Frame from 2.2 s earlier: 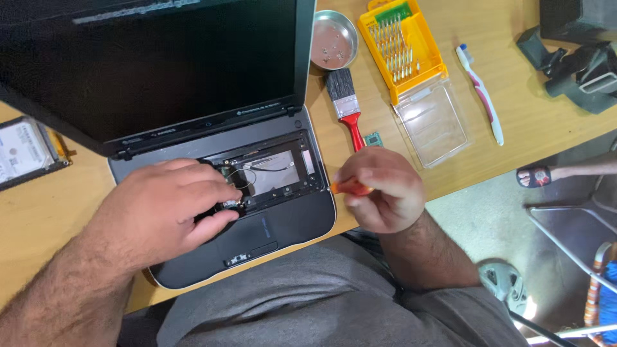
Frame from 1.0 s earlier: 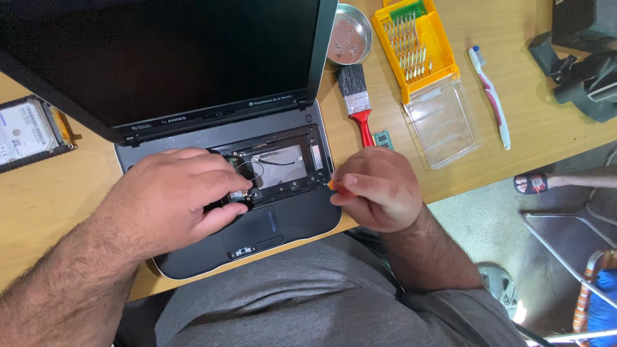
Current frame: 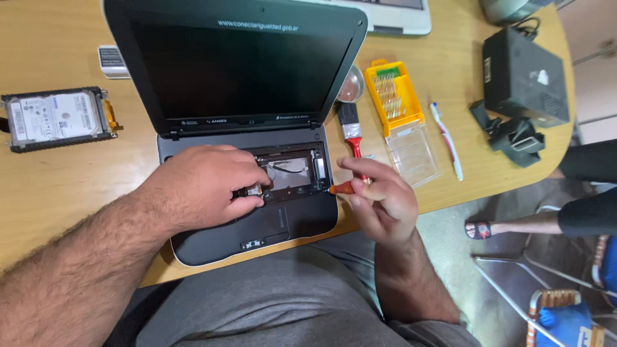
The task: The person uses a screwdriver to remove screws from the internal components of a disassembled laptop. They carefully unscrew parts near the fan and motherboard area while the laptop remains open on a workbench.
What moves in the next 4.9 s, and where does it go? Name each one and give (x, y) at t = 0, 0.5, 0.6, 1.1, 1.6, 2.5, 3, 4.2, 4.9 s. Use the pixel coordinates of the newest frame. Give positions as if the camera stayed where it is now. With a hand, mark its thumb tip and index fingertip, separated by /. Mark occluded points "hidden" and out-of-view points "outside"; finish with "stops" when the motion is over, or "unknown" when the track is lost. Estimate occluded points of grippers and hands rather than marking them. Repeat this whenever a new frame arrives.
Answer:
left hand: (258, 202)/(264, 188) (262, 202)/(248, 190) (262, 203)/(248, 191) (261, 203)/(246, 192) (258, 202)/(243, 191) (263, 203)/(248, 191) (261, 204)/(245, 191) (260, 204)/(249, 190) (260, 204)/(252, 187)
right hand: (351, 194)/(354, 188) (327, 204)/(343, 196) (328, 201)/(342, 194) (347, 189)/(358, 180) (352, 191)/(354, 178) (339, 193)/(354, 185) (334, 195)/(351, 189) (334, 198)/(347, 189) (332, 186)/(352, 177)

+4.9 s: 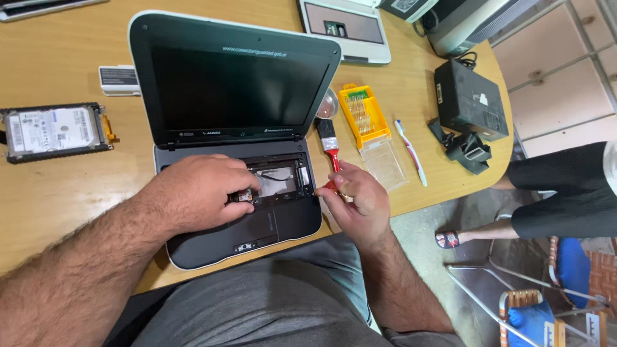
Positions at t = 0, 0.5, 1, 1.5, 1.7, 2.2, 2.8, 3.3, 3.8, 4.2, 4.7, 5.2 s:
red and orange screwdriver: (330, 188) (328, 192) (326, 196) (329, 196) (330, 197) (376, 95) (358, 94) (352, 96) (358, 94) (383, 109) (320, 156) (306, 162)
left hand: (253, 208)/(244, 194) (254, 208)/(245, 195) (252, 209)/(245, 195) (250, 209)/(248, 195) (249, 208)/(247, 196) (248, 211)/(243, 198) (249, 208)/(253, 193) (247, 207)/(252, 194) (249, 206)/(252, 194) (252, 202)/(254, 190) (258, 182)/(262, 164) (258, 177)/(261, 183)
right hand: (317, 191)/(334, 181) (323, 193)/(331, 191) (316, 201)/(328, 193) (315, 201)/(328, 193) (319, 202)/(334, 193) (375, 94)/(389, 90) (358, 92)/(367, 87) (354, 93)/(361, 88) (360, 91)/(369, 86) (392, 108)/(407, 105) (342, 153)/(357, 144) (322, 161)/(340, 153)

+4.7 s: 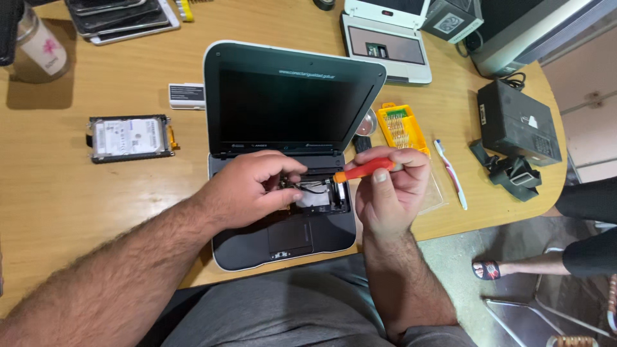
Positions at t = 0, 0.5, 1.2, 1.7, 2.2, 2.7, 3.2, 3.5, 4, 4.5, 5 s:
red and orange screwdriver: (361, 171) (347, 176) (341, 186) (328, 196) (329, 202) (356, 207) (243, 208) (242, 206) (237, 209) stops
left hand: (299, 192)/(304, 175) (300, 187)/(302, 193) (297, 195)/(299, 198) (296, 197)/(298, 203) (300, 205)/(309, 204) (215, 195)/(218, 186) (223, 248)/(213, 241) (228, 253)/(213, 241) stops
right hand: (382, 169)/(398, 161) (363, 176)/(380, 169) (350, 193)/(369, 184) (321, 207)/(344, 191) (322, 213)/(341, 198) (359, 215)/(384, 200) (244, 215)/(242, 199) (243, 215)/(242, 200) (241, 219)/(236, 205) (232, 222)/(229, 209) (238, 225)/(236, 211)

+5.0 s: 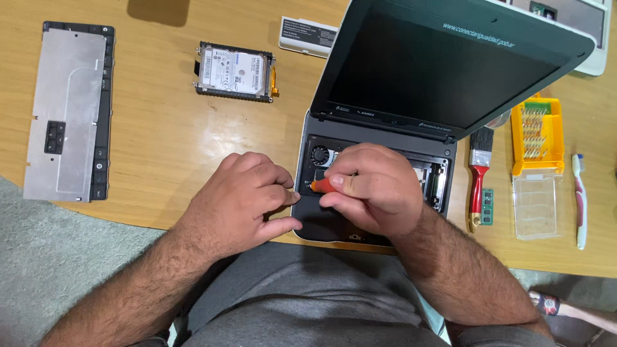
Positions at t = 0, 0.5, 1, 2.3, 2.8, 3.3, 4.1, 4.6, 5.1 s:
red and orange screwdriver: (325, 185) (315, 189) (320, 188) (324, 188) (329, 182) (321, 181) (332, 168) (331, 180) (319, 180)
left hand: (299, 219)/(289, 202) (296, 173)/(301, 166) (323, 107)/(335, 109) (308, 140)/(322, 138) (307, 147)/(321, 142) (305, 148)/(320, 139) (312, 105)/(299, 80) (318, 113)/(309, 98) (317, 117)/(309, 99)
right hand: (324, 198)/(326, 184) (318, 201)/(316, 184) (314, 200)/(316, 198) (322, 194)/(313, 191) (314, 196)/(323, 188) (313, 196)/(317, 181) (332, 176)/(335, 167) (328, 190)/(325, 190) (311, 206)/(319, 182)

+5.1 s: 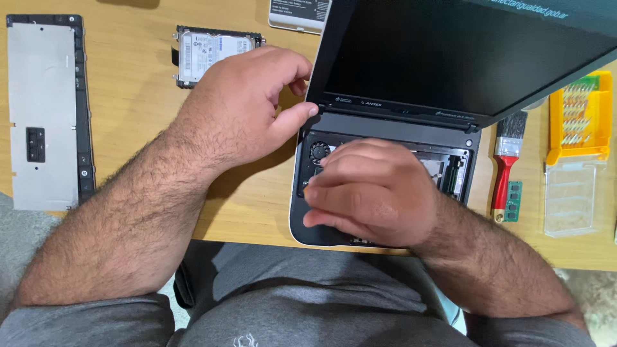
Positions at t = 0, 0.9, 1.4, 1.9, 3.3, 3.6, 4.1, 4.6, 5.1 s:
red and orange screwdriver: (309, 194) (312, 196) (313, 202) (309, 205) outside outside outside outside (614, 58)
left hand: (311, 110)/(300, 90) (312, 111)/(298, 97) (310, 112)/(298, 94) (311, 109)/(297, 95) (310, 118)/(296, 102) (312, 126)/(303, 97) (296, 127)/(260, 118) (295, 96)/(291, 82) (291, 97)/(282, 82)
right hand: (301, 224)/(309, 197) (301, 198)/(299, 194) (300, 210)/(306, 208) (298, 209)/(315, 210) outside outside outside outside (616, 46)/outside

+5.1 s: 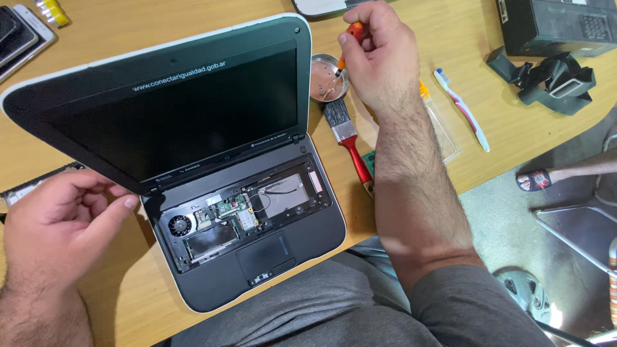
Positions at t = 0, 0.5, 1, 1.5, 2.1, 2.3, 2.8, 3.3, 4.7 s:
red and orange screwdriver: (349, 43) (349, 44) (347, 45) (357, 40) (272, 156) (265, 154) (255, 158) (254, 157) (239, 206)
left hand: (133, 195)/(116, 189) (134, 194)/(118, 190) (135, 196)/(118, 191) (124, 188)/(108, 182) (247, 232)/(243, 182) (243, 222)/(242, 194) (238, 205)/(238, 194) (236, 203)/(233, 189) (235, 205)/(234, 204)
right hand: (345, 35)/(345, 21) (342, 39)/(342, 27) (340, 41)/(341, 27) (353, 30)/(357, 15) (282, 137)/(284, 116) (272, 139)/(275, 118) (259, 146)/(262, 123) (260, 144)/(264, 120) (246, 214)/(239, 200)

